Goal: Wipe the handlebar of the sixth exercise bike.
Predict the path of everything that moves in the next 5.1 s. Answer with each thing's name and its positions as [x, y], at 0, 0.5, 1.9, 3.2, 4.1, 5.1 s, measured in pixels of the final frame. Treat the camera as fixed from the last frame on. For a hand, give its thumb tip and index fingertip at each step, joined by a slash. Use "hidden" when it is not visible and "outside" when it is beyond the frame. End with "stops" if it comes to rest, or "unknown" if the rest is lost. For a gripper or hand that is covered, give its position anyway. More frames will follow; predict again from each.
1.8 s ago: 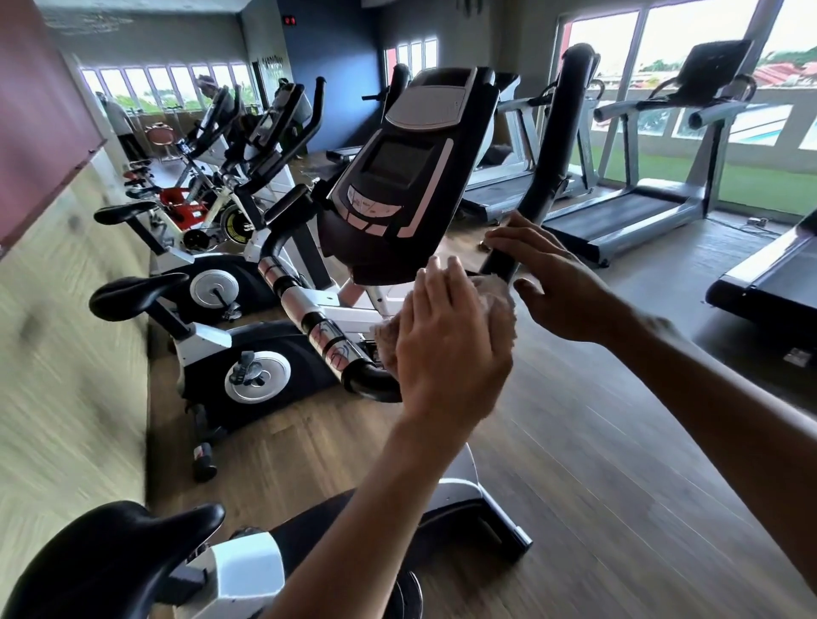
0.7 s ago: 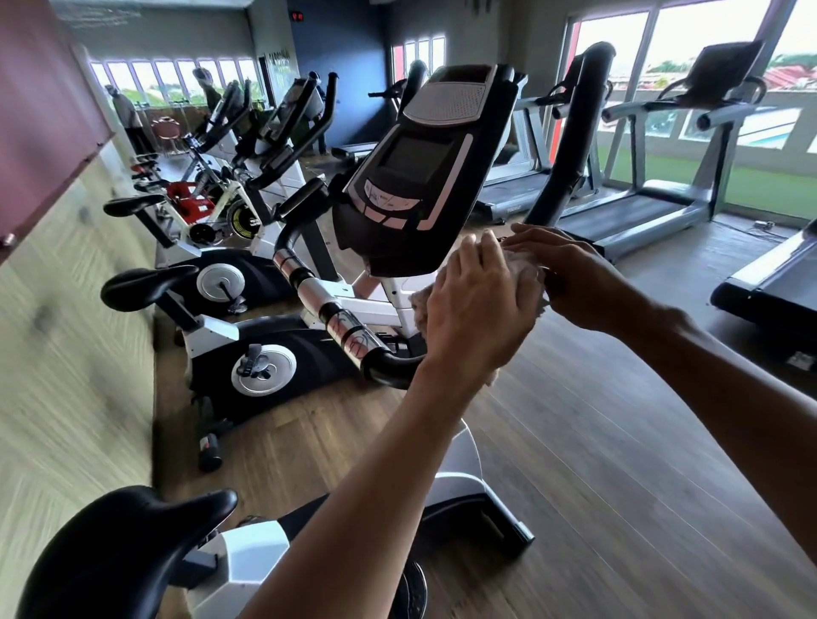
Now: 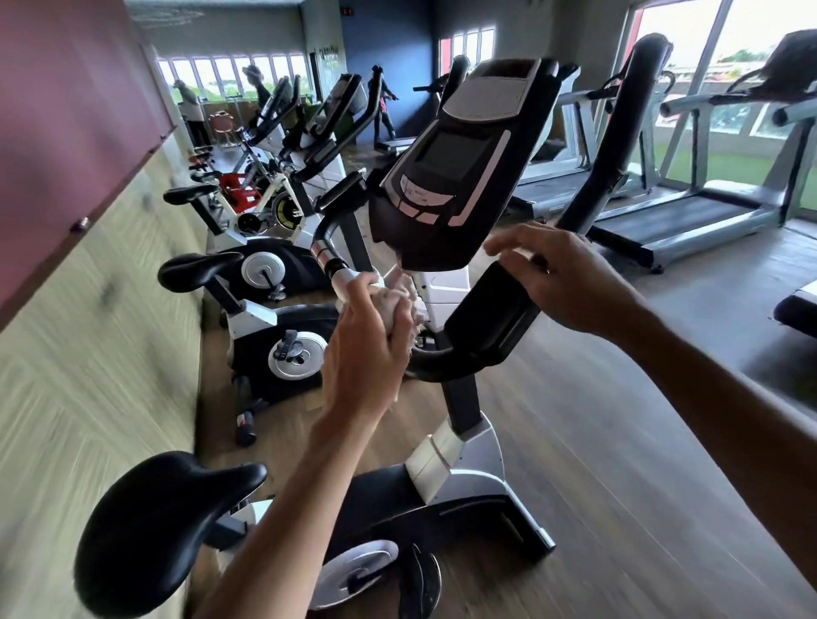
pinkish-grey cleaning cloth: [396, 306] [424, 349] [419, 358] [434, 367] [425, 360] [432, 362]
left hand: [404, 298]/[377, 279] [425, 314]/[416, 298] [429, 339]/[428, 334] [445, 349]/[437, 339] [437, 354]/[433, 335] [433, 362]/[438, 337]
right hand: [504, 251]/[486, 245] [468, 271]/[466, 277] [449, 294]/[466, 298] [443, 293]/[456, 299] [447, 292]/[460, 301] [448, 293]/[465, 304]

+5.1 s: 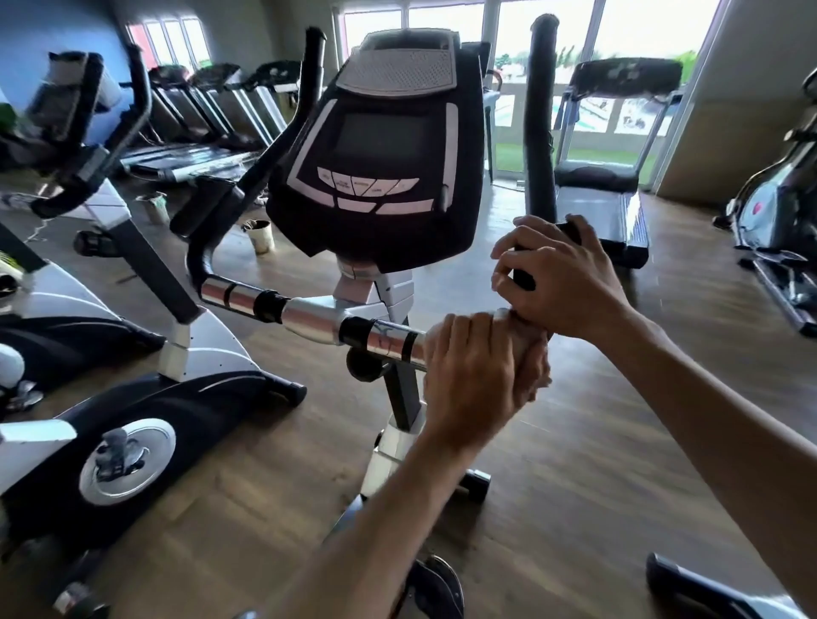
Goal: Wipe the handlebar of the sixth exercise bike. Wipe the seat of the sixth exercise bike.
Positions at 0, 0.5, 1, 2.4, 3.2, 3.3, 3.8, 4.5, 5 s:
pinkish-grey cleaning cloth: [513, 347] [469, 357] [447, 350] [414, 335] [413, 342] [426, 341] [423, 336] [223, 423] [138, 569]
left hand: [524, 345]/[496, 322] [475, 339]/[462, 329] [460, 339]/[452, 334] [421, 308]/[414, 316] [411, 311]/[403, 322] [417, 311]/[412, 329] [417, 305]/[406, 326] [162, 416]/[164, 417] [104, 605]/[102, 594]
right hand: [497, 273]/[495, 282] [515, 266]/[516, 224] [511, 265]/[510, 223] [456, 337]/[452, 304] [478, 345]/[456, 300] [475, 344]/[455, 299] [479, 354]/[467, 310] [253, 403]/[237, 388] [129, 556]/[109, 564]

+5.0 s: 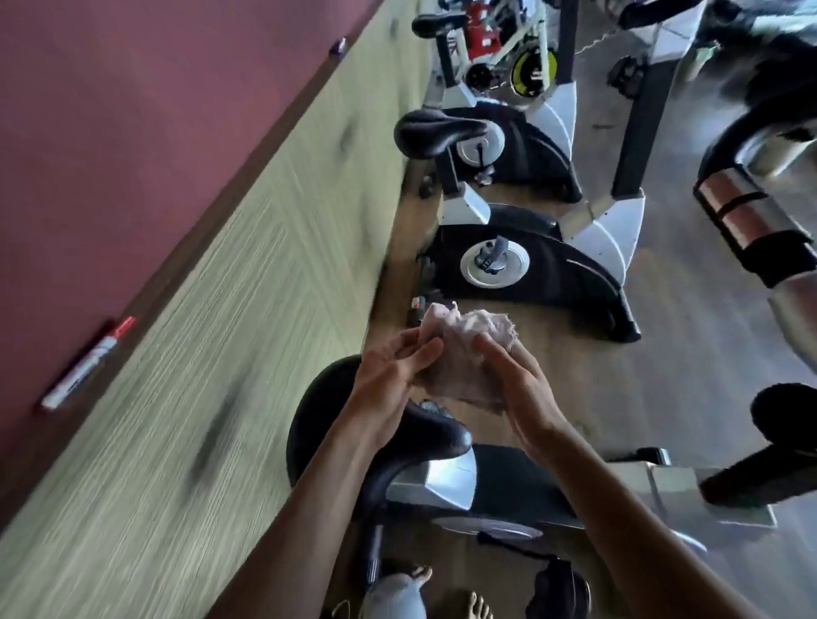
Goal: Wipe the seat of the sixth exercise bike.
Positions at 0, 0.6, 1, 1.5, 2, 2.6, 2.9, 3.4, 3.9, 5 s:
pinkish-grey cleaning cloth: [465, 351] [368, 419] [378, 394] [373, 387] [372, 389] [359, 369] [358, 368] [341, 374] [349, 387] [342, 391]
left hand: [440, 349]/[442, 340] [308, 400]/[304, 402] [316, 390]/[306, 383] [316, 396]/[301, 383] [316, 395]/[301, 382] [312, 389]/[298, 382] [308, 389]/[287, 383] [297, 394]/[278, 391] [294, 392]/[283, 388] [357, 368]/[328, 356]
right hand: [469, 340]/[458, 330] [361, 397]/[385, 367] [357, 388]/[385, 357] [367, 383]/[381, 353] [363, 374]/[376, 348] [342, 375]/[340, 353] [332, 367]/[336, 350] [321, 381]/[316, 365] [334, 397]/[317, 382] [373, 363]/[360, 351]

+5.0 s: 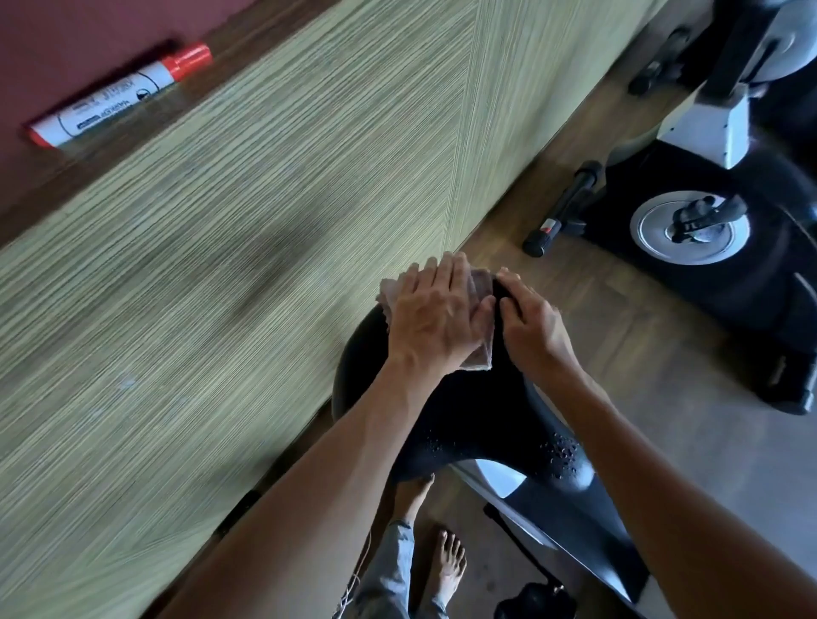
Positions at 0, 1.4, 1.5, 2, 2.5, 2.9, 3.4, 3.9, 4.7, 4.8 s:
pinkish-grey cleaning cloth: [444, 314] [408, 310] [388, 330] [377, 344] [378, 376] [379, 376] [374, 381] [369, 394] [381, 409] [375, 402]
left hand: [482, 297]/[447, 256] [427, 283]/[394, 301] [411, 301]/[373, 316] [392, 321]/[358, 337] [375, 356]/[347, 337] [400, 358]/[377, 313] [390, 370]/[370, 321] [383, 382]/[365, 336] [406, 398]/[401, 350] [402, 396]/[378, 351]
right hand: [505, 299]/[493, 272] [491, 295]/[494, 270] [491, 294]/[493, 268] [491, 294]/[496, 264] [464, 329]/[460, 293] [469, 328]/[462, 292] [469, 328]/[461, 293] [469, 331]/[461, 293] stops

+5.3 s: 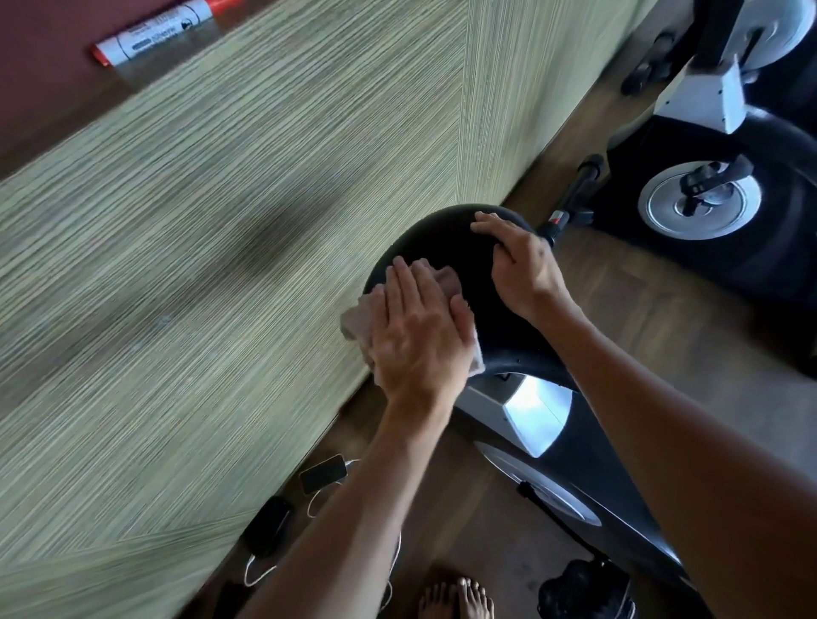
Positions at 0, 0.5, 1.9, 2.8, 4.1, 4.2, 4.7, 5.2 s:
pinkish-grey cleaning cloth: [414, 316] [466, 334] [503, 320] [510, 306] [513, 309] [508, 289] [521, 348] [493, 360]
left hand: [448, 299]/[413, 270] [422, 274]/[416, 250] [423, 291]/[408, 262] [418, 289]/[408, 263] [412, 285]/[395, 257] [413, 290]/[400, 261] [440, 291]/[431, 247] [449, 321]/[450, 303]
right hand: [502, 250]/[475, 228] [469, 332]/[482, 286] [493, 318]/[502, 278] [487, 315]/[520, 270] [505, 303]/[518, 262] [503, 279]/[524, 245] [505, 361]/[535, 307] [477, 378]/[503, 333]

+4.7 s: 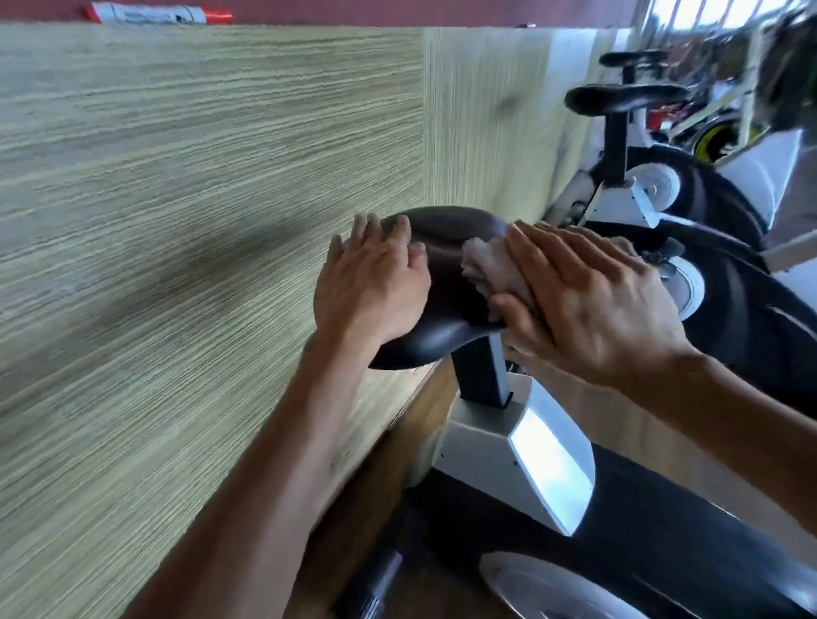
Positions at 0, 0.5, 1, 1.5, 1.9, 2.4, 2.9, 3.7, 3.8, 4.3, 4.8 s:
pinkish-grey cleaning cloth: [513, 273] [483, 303] [465, 302] [515, 311] [475, 327] [503, 298] [422, 327] [386, 320] [368, 290] [346, 288] [373, 250]
left hand: [411, 237]/[399, 207] [423, 242]/[424, 256] [421, 226]/[419, 241] [420, 239]/[417, 253] [430, 254]/[430, 260] [541, 300]/[471, 273] [411, 319]/[402, 279] [370, 299]/[381, 277] [333, 279]/[358, 267] [297, 283]/[337, 251] [374, 233]/[363, 261]
right hand: [497, 287]/[519, 223] [467, 350]/[489, 246] [444, 343]/[473, 244] [486, 349]/[523, 248] [487, 350]/[489, 238] [579, 301]/[551, 208] [539, 315]/[518, 267] [454, 297]/[446, 259] [438, 291]/[426, 249] [425, 275]/[425, 231] [421, 282]/[427, 223]

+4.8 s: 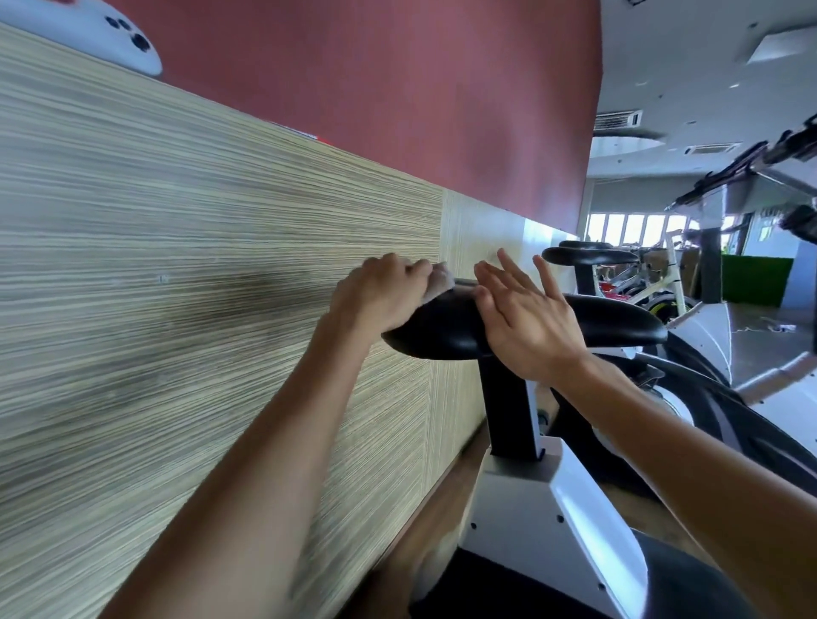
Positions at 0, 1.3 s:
pinkish-grey cleaning cloth: [431, 281] [486, 294]
left hand: [437, 263]/[419, 294] [534, 297]/[485, 291]
right hand: [482, 287]/[475, 265] [562, 296]/[543, 286]

